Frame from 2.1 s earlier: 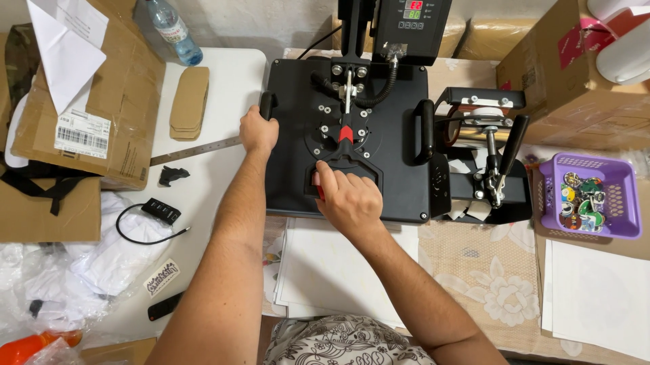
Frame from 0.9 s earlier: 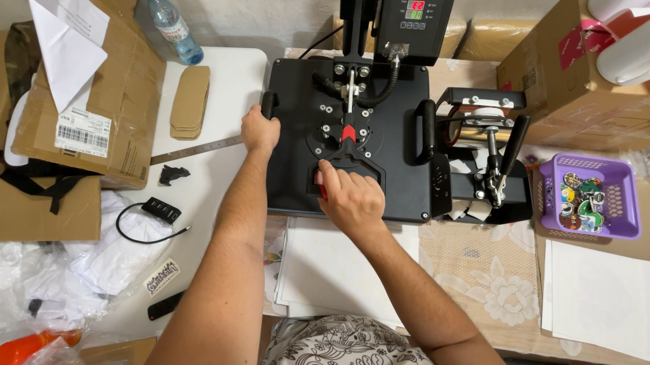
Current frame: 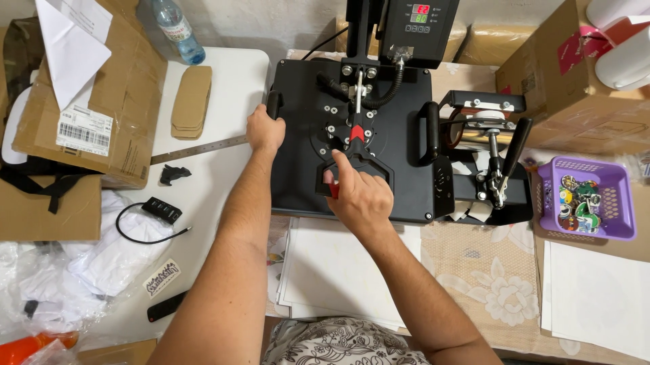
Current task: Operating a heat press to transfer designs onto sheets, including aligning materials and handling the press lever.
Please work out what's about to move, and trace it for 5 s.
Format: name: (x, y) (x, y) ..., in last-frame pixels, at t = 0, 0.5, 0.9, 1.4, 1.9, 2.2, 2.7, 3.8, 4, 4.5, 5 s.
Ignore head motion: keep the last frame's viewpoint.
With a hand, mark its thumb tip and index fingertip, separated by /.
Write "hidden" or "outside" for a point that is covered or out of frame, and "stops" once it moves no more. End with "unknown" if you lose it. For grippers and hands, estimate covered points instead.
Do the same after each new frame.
right hand: (335, 172)/(336, 154) (335, 171)/(335, 161) (334, 171)/(334, 163) (341, 178)/(337, 173) (341, 182)/(337, 176) (336, 175)/(335, 166) stops

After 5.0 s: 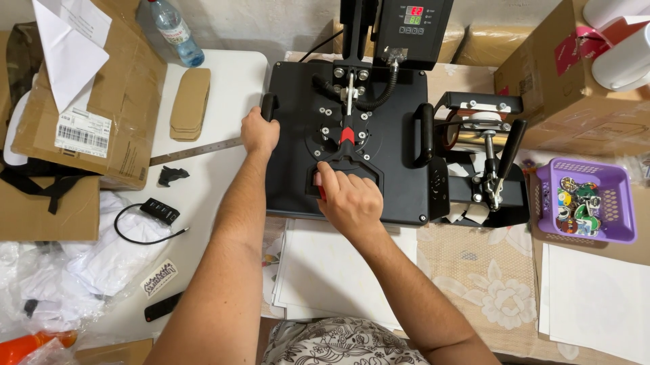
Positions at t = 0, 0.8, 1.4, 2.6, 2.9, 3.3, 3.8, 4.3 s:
left hand: (272, 125)/(266, 120) (272, 125)/(266, 120) (272, 125)/(267, 120) (274, 126)/(265, 118) (274, 126)/(265, 118) (273, 126)/(268, 119) (275, 126)/(268, 117) (287, 111)/(257, 90)
right hand: (330, 181)/(322, 165) (324, 174)/(322, 161) (323, 173)/(325, 164) (326, 172)/(324, 163) (318, 184)/(322, 162) (310, 157)/(332, 135) (316, 144)/(359, 138) (316, 145)/(361, 135)

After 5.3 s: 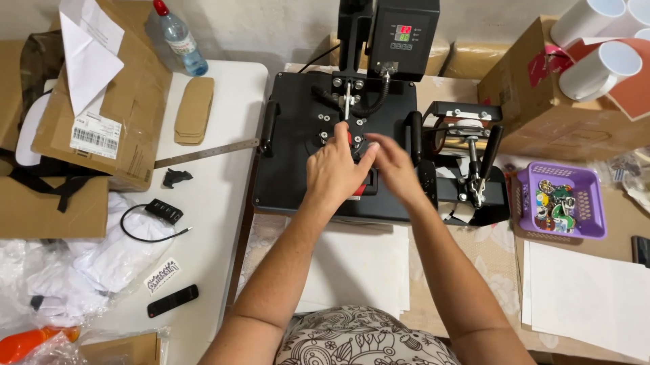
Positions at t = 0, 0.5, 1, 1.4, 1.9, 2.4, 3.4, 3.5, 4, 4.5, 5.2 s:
left hand: (373, 149)/(347, 130) (369, 151)/(340, 142) (362, 150)/(338, 143) (363, 147)/(340, 144) (364, 147)/(340, 145) (368, 153)/(336, 135) stops
right hand: (373, 148)/(369, 136) (405, 146)/(425, 128) (405, 126)/(418, 126) (405, 127)/(416, 125) (405, 129)/(415, 126) (408, 132)/(419, 130) stops

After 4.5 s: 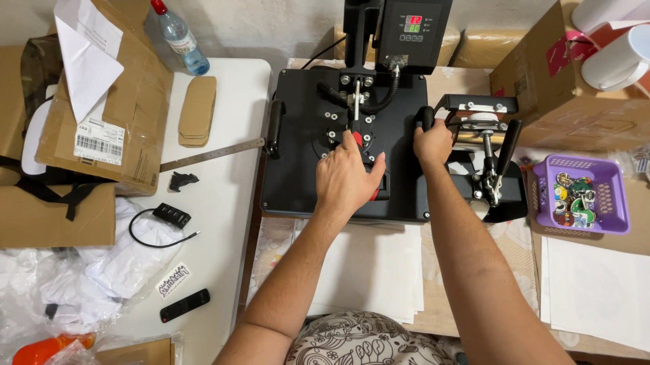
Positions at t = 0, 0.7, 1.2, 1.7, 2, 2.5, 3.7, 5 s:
left hand: (383, 158)/(347, 136) (383, 159)/(348, 137) (382, 144)/(351, 138) (382, 140)/(353, 138) (332, 113)/(312, 112) (290, 121)/(274, 98) (284, 119)/(274, 111) (285, 118)/(275, 112)
right hand: (421, 129)/(430, 128) (417, 128)/(432, 127) (377, 146)/(381, 129) (353, 160)/(357, 138) (338, 164)/(343, 149) (336, 169)/(349, 148) (327, 154)/(347, 124) (327, 155)/(341, 144)

